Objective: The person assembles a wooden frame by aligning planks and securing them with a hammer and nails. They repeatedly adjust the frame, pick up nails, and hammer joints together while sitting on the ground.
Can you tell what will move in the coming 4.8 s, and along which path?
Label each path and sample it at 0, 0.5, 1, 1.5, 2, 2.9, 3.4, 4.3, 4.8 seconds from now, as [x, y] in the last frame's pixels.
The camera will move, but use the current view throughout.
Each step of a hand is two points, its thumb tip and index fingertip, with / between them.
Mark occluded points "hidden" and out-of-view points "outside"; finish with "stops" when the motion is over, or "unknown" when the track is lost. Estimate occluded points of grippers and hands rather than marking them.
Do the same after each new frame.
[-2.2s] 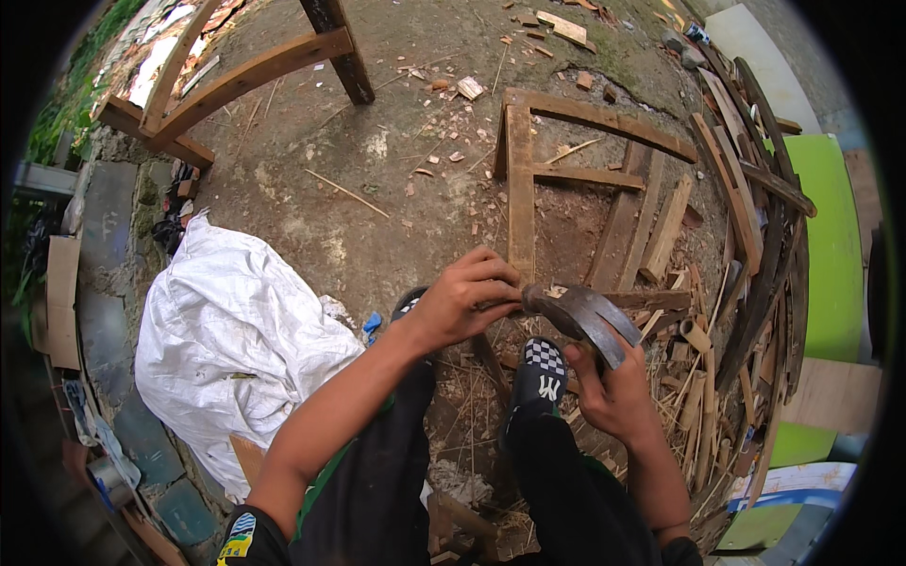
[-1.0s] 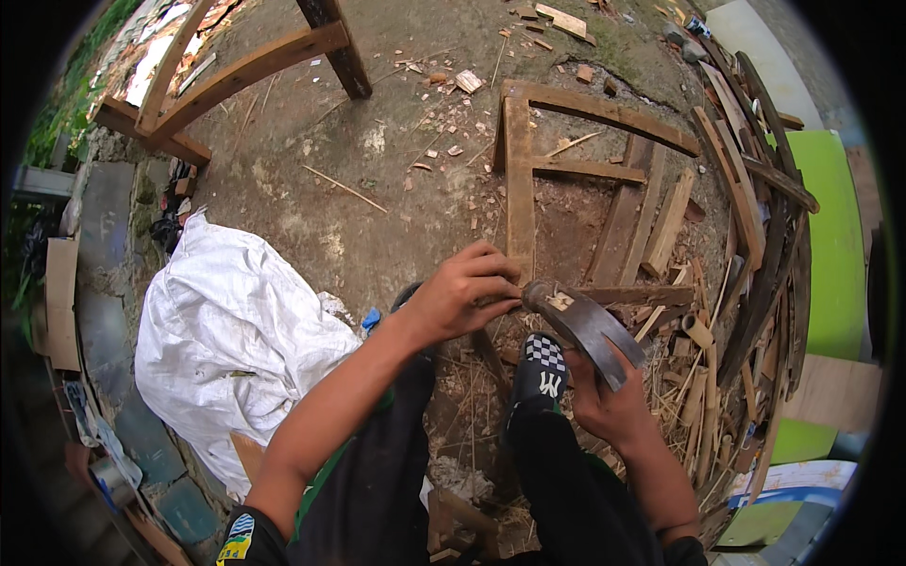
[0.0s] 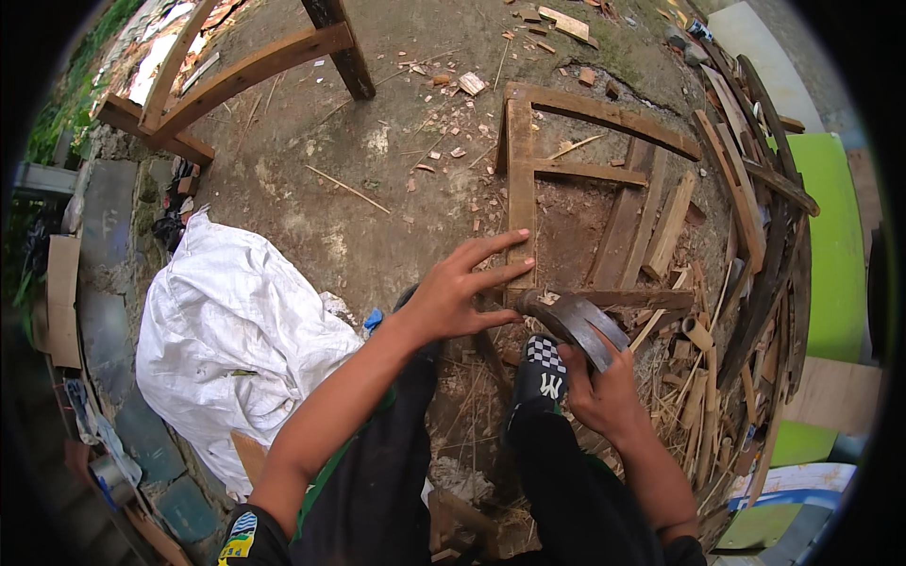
claw hammer with wooden handle: [575, 327] [618, 335] [577, 326] [590, 332] [655, 341] [593, 320] [640, 372] hidden hidden
three-legged wooden frame: [558, 188] [558, 187] [559, 187] [554, 187] [560, 187] [559, 188] [563, 189] [536, 157] [496, 161]
left hand: [512, 319]/[537, 263] [510, 319]/[536, 265] [511, 321]/[538, 267] [510, 321]/[537, 269] [512, 320]/[539, 269] [514, 317]/[516, 226] [525, 257]/[533, 256] [422, 188]/[469, 185] [405, 214]/[454, 207]
right hand: [563, 351]/[559, 334] [586, 357]/[577, 344] [568, 349]/[568, 328] [569, 355]/[567, 335] [604, 368]/[610, 330] [580, 333]/[579, 315] [635, 357]/[639, 363] [563, 262]/[536, 273] [576, 266]/[568, 271]

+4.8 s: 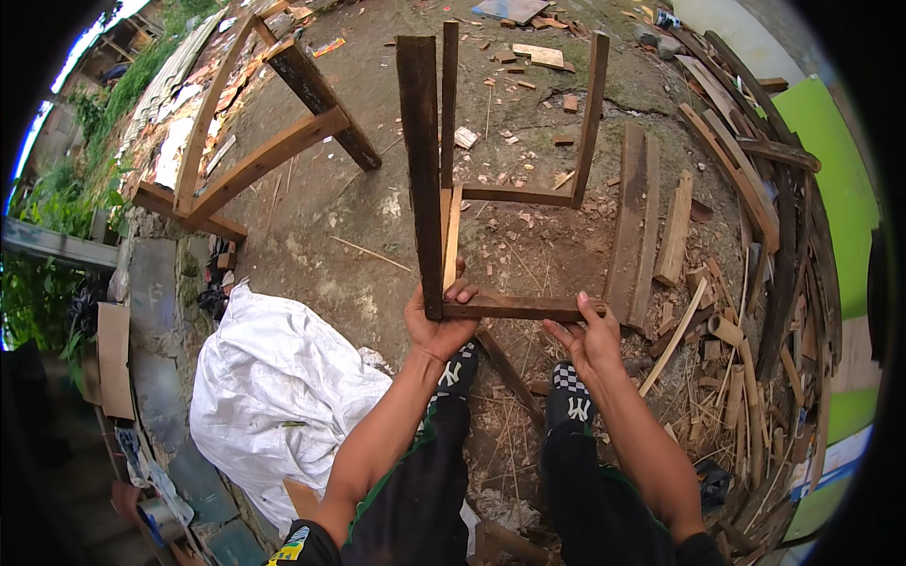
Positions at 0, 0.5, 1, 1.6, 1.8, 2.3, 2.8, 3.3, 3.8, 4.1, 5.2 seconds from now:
three-legged wooden frame: [488, 212] [494, 232] [505, 228] [519, 229] [510, 228] [512, 233] [517, 235] [515, 235] [517, 237] stops
left hand: [421, 272]/[462, 259] [462, 299]/[472, 292] [473, 294]/[477, 283] [475, 291]/[468, 277] [460, 301]/[451, 271] [474, 303]/[469, 288] [475, 312]/[469, 295] [467, 320]/[458, 295] [468, 317]/[458, 301] [472, 305]/[458, 296] [464, 316]/[443, 302]
right hand: [583, 293]/[579, 298] [586, 312]/[589, 314] [583, 303]/[586, 305] [570, 306]/[573, 311] [565, 308]/[572, 314] [561, 324]/[575, 325] [570, 342]/[584, 320] [570, 349]/[579, 323] [566, 357]/[578, 324] [570, 350]/[576, 323] [588, 347]/[598, 322]

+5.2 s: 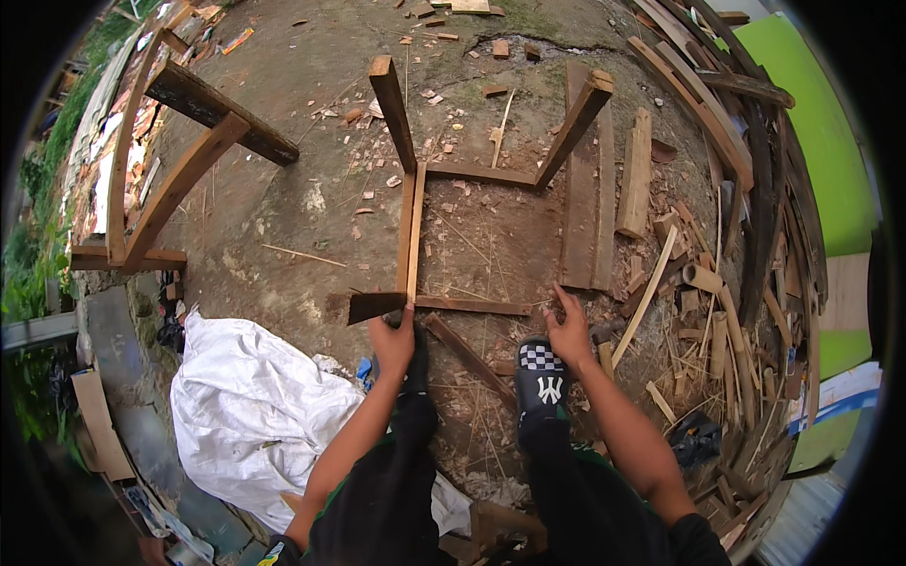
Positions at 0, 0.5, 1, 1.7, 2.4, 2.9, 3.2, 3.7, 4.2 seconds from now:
short wooden plank: [507, 368] [507, 368] [533, 370] [575, 291] [537, 258] [539, 248] stops
left hand: [408, 304]/[385, 291] [444, 334]/[438, 324] [442, 339]/[442, 313] [493, 344]/[495, 319] [512, 322]/[506, 286] [504, 328]/[515, 298] [500, 319]/[512, 303] stops
right hand: [549, 314]/[556, 284] [581, 321]/[584, 306] [533, 377]/[532, 360] [596, 260]/[578, 265] [531, 281]/[542, 253] [535, 270]/[544, 245] [531, 269]/[540, 244] stops

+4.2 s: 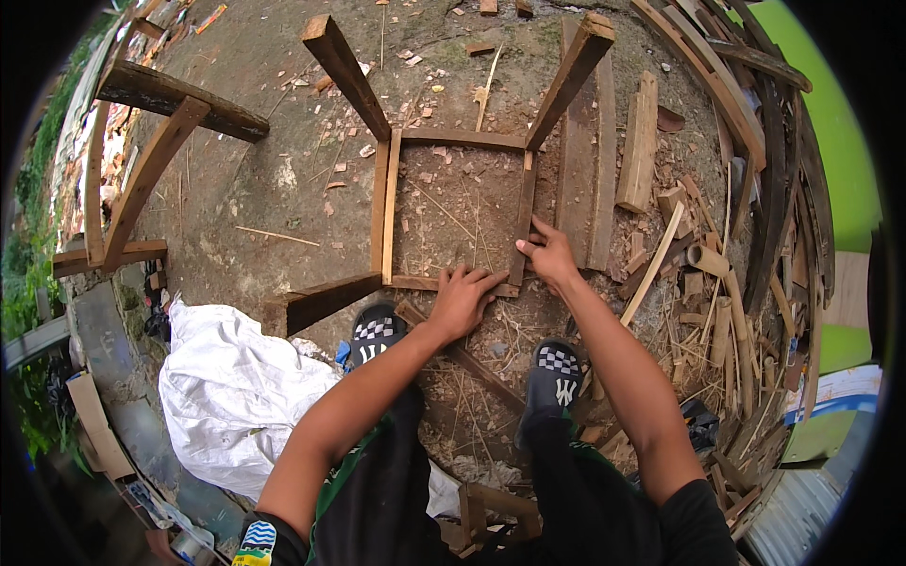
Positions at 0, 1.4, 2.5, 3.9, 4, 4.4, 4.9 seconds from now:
three-legged wooden frame: [433, 185] [435, 185] [434, 188] [433, 192] [436, 190] [433, 172] [447, 173]
left hand: [489, 297]/[505, 274] [488, 299]/[505, 282] [471, 318]/[507, 285] [487, 305]/[500, 269] [508, 265]/[506, 221] [598, 82]/[555, 58] [579, 132]/[552, 100]
right hand: [516, 243]/[530, 216] [515, 247]/[526, 217] [517, 252]/[530, 227] [518, 256]/[527, 249] [516, 255]/[525, 249] [508, 249]/[519, 241] [500, 260]/[516, 244]

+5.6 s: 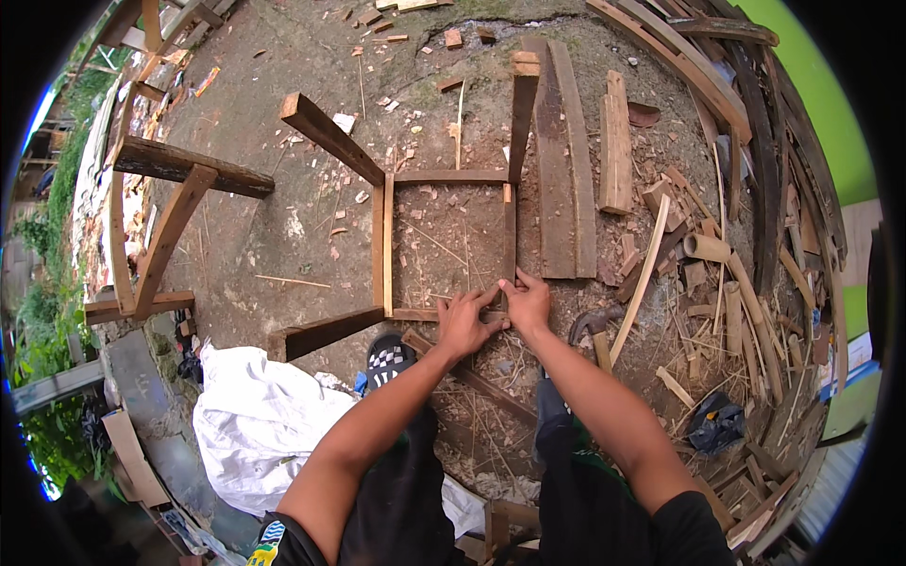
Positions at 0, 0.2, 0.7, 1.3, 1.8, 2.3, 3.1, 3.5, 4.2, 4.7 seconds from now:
three-legged wooden frame: [422, 212] [421, 211] [421, 213] [423, 213] [411, 214] [398, 198] [400, 195] [401, 241] [443, 265] [451, 264]
short wooden plank: [510, 243] [511, 241] [512, 243] [512, 244] [508, 247] [505, 240] [540, 220] [551, 260] [569, 292] [585, 298]
left hand: [504, 328]/[497, 284] [510, 310]/[498, 270] [507, 308]/[499, 271] [503, 304]/[498, 271] [528, 159]/[499, 127] [476, 126]/[469, 133] [377, 321]/[353, 264] [374, 372]/[372, 299] [446, 423]/[433, 344] [329, 410]/[331, 399]
right hand: [499, 283]/[514, 267] [501, 281]/[517, 268] [503, 282]/[518, 269] [502, 282]/[515, 270] [497, 277]/[517, 267] [488, 280]/[509, 261] [514, 237]/[539, 212] [515, 270]/[533, 249] [539, 311]/[544, 297] [545, 314]/[553, 303]

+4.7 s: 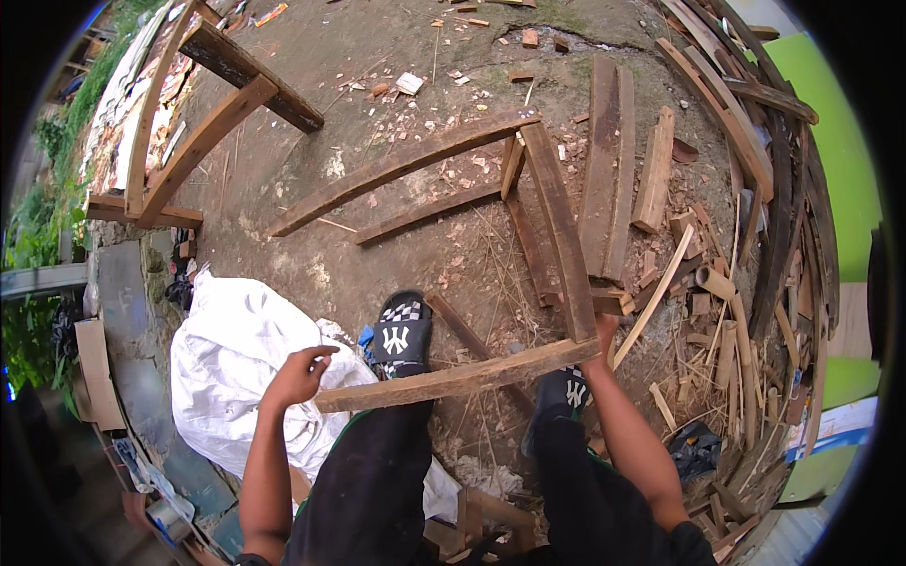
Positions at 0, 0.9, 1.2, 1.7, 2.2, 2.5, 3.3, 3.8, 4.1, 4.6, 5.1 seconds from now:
three-legged wooden frame: [488, 241] [481, 222] [485, 218] [488, 226] [483, 229] [491, 228] [491, 231] [491, 232] [491, 232] [492, 232] [492, 223]
short wooden plank: [606, 300] [578, 311] [558, 304] [559, 316] [554, 323] [542, 321] [589, 299] [586, 312] [637, 286] [598, 306] [576, 319]
left hand: [334, 356]/[336, 346] [544, 354]/[583, 288] [538, 357]/[574, 293] [542, 375]/[576, 318] [540, 375]/[576, 316] [535, 371]/[567, 310] [525, 376]/[558, 319] [527, 377]/[559, 320] [525, 376]/[558, 321] [525, 377]/[558, 321] [527, 366]/[559, 305]
right hand: [566, 307]/[576, 299] [546, 319]/[561, 293] [549, 320]/[557, 294] [556, 323]/[556, 299] [549, 324]/[555, 299] [544, 327]/[550, 300] [592, 291]/[582, 285] [602, 290]/[585, 282] [618, 314]/[622, 277] [613, 295]/[587, 294] [558, 323]/[562, 311]

